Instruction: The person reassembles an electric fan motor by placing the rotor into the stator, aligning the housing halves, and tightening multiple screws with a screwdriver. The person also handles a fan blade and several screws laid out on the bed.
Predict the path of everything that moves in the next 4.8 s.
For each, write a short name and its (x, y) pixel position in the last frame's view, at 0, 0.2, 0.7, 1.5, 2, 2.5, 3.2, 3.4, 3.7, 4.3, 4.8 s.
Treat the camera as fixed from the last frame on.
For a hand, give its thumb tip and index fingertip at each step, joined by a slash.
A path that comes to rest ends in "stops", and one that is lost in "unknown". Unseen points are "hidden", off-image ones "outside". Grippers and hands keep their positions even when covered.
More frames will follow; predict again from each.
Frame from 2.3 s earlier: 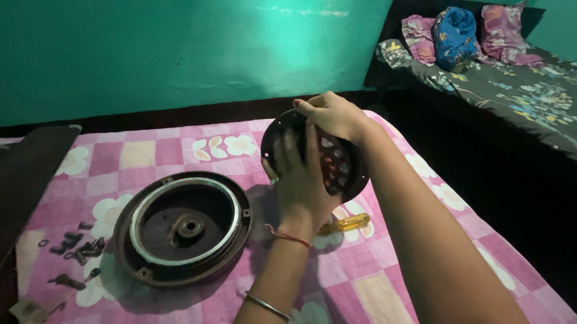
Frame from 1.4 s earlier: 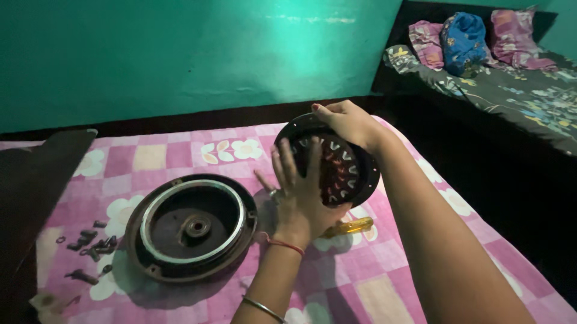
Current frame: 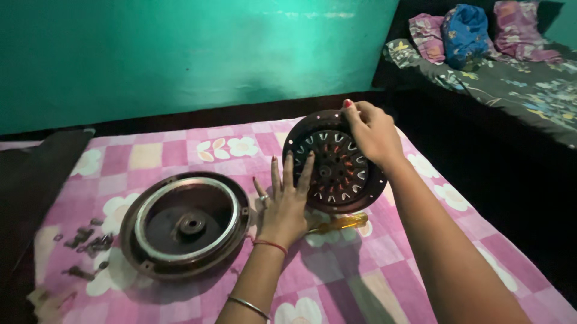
fan stator housing with copper coils and rod: (335, 164) (332, 164) (314, 173) (319, 170) stops
round rotor cover with silver ring: (186, 224) (186, 224) (186, 224) (176, 225) (182, 226) (177, 223) (179, 209) (174, 218) (171, 239) (181, 243) (181, 244)
left hand: (309, 217)/(311, 155) (302, 217)/(304, 152) (190, 217)/(157, 172) (111, 222)/(108, 221) (109, 225)/(131, 222) (103, 225)/(115, 210) (90, 222)/(125, 202) (96, 215)/(113, 203) (61, 223)/(90, 229) (108, 221)/(131, 215) (110, 227)/(132, 217)
right hand: (347, 103)/(350, 110) (349, 112)/(356, 118) (297, 144)/(311, 125) (217, 201)/(219, 192) (233, 200)/(227, 207) (231, 196)/(220, 200) (260, 177)/(235, 186) (270, 179)/(244, 199) (246, 174)/(231, 180) (224, 203)/(214, 203) (226, 209)/(210, 220)

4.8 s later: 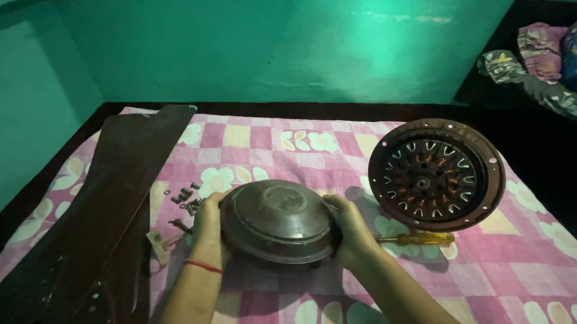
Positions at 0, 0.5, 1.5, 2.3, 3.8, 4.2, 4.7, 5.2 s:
round rotor cover with silver ring: (279, 221) (285, 219) (306, 206) (312, 210) (297, 205) stops
left hand: (225, 192)/(242, 187) (232, 194)/(242, 193) (228, 180)/(253, 179) (256, 199)/(256, 162) (243, 193)/(243, 182) (244, 196)/(245, 183) (245, 197)/(245, 184) (240, 189)/(248, 180)
right hand: (327, 197)/(308, 204) (330, 193)/(313, 200) (376, 167)/(343, 176) (414, 179)/(367, 174) (356, 183)/(338, 182) (355, 183)/(336, 183) (352, 183)/(345, 177) (342, 188)/(346, 178)

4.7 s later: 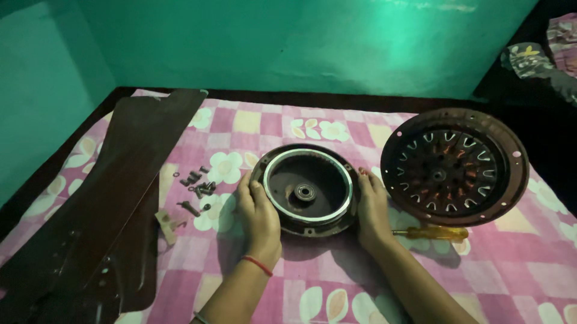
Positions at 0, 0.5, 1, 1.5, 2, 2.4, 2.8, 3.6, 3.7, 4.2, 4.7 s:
left hand: (255, 183)/(255, 170) (250, 175)/(259, 166) (253, 186)/(254, 173) (271, 201)/(254, 189) (264, 178)/(264, 163) (264, 185)/(261, 171) (263, 184)/(261, 170) (265, 173)/(265, 162) (265, 174)/(265, 164) (268, 174)/(263, 164) (272, 174)/(257, 160)
right hand: (364, 174)/(357, 167) (354, 178)/(358, 168) (366, 173)/(354, 171) (366, 165)/(351, 165) (364, 177)/(365, 168) (367, 170)/(358, 165) (366, 169)/(354, 167) (317, 189)/(313, 177) (311, 194)/(308, 183) (285, 192)/(279, 180) (421, 163)/(417, 160)

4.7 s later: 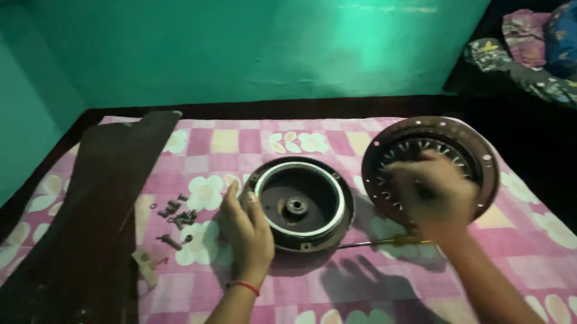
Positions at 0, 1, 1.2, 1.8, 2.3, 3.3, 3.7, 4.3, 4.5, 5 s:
fan stator housing with copper coils and rod: (430, 167) (421, 172) (422, 171) (429, 172) (426, 177) (369, 195) (305, 199) (288, 197) (288, 201) (289, 202)
round rotor cover with silver ring: (298, 204) (300, 202) (300, 202) (300, 202) (300, 202) (291, 202) (252, 209) (278, 240) (279, 245) (280, 246)
left hand: (252, 196)/(236, 183) (407, 264)/(405, 238) (397, 245)/(401, 243) (386, 256)/(397, 230) (382, 188)/(353, 155) (242, 198)/(244, 184) (221, 193)/(246, 176) (214, 195)/(238, 175) (214, 193)/(239, 177) (221, 190)/(243, 172)
right hand: (398, 172)/(395, 170) (446, 186)/(432, 187) (450, 185)/(437, 187) (444, 156)/(428, 163) (454, 140)/(435, 163) (441, 110)/(427, 161) (337, 121)/(339, 154) (293, 139)/(295, 153) (293, 140)/(298, 157) (292, 142)/(302, 166)

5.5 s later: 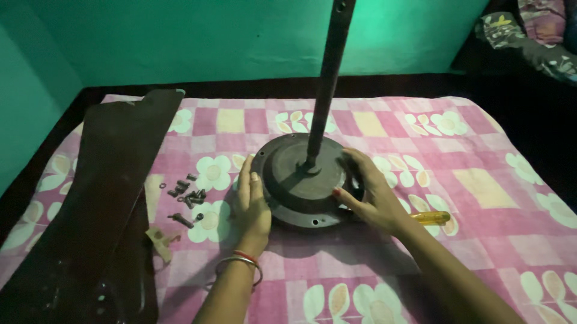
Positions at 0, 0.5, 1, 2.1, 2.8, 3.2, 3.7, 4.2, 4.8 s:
yellow-handled screwdriver: (424, 219) (394, 217) (398, 176) (280, 152) (329, 160) (345, 157) (331, 158) (336, 152) (369, 139)
left hand: (254, 175)/(251, 156) (254, 174)/(253, 156) (299, 183)/(291, 165) (291, 161)/(274, 132) (336, 173)/(321, 138) (352, 172)/(364, 95) (347, 155)/(345, 118) (362, 144)/(356, 119) (379, 132)/(379, 116)
right hand: (335, 192)/(343, 152) (408, 225)/(403, 212) (400, 166)/(405, 132) (320, 235)/(321, 186) (324, 232)/(329, 181) (320, 236)/(330, 179) (322, 235)/(345, 161) (323, 236)/(347, 161) (324, 240)/(334, 182)

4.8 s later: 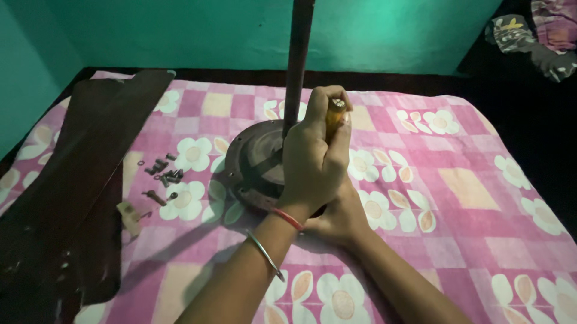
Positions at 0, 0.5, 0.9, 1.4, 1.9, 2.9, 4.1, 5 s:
yellow-handled screwdriver: (334, 121) (287, 123) (194, 181) (203, 203) stops
left hand: (345, 114)/(344, 97) (304, 107)/(296, 81) (203, 122)/(182, 90) (158, 154)/(146, 140) (135, 165)/(136, 161) (157, 174)/(155, 169) (283, 207)/(283, 200) (271, 217)/(282, 201)
right hand: (290, 224)/(306, 167) (297, 215)/(301, 208) (283, 219)/(285, 200) (286, 215)/(289, 201) (289, 215)/(293, 201) (288, 214)/(291, 200) (296, 218)/(298, 198) (293, 218)/(296, 197)

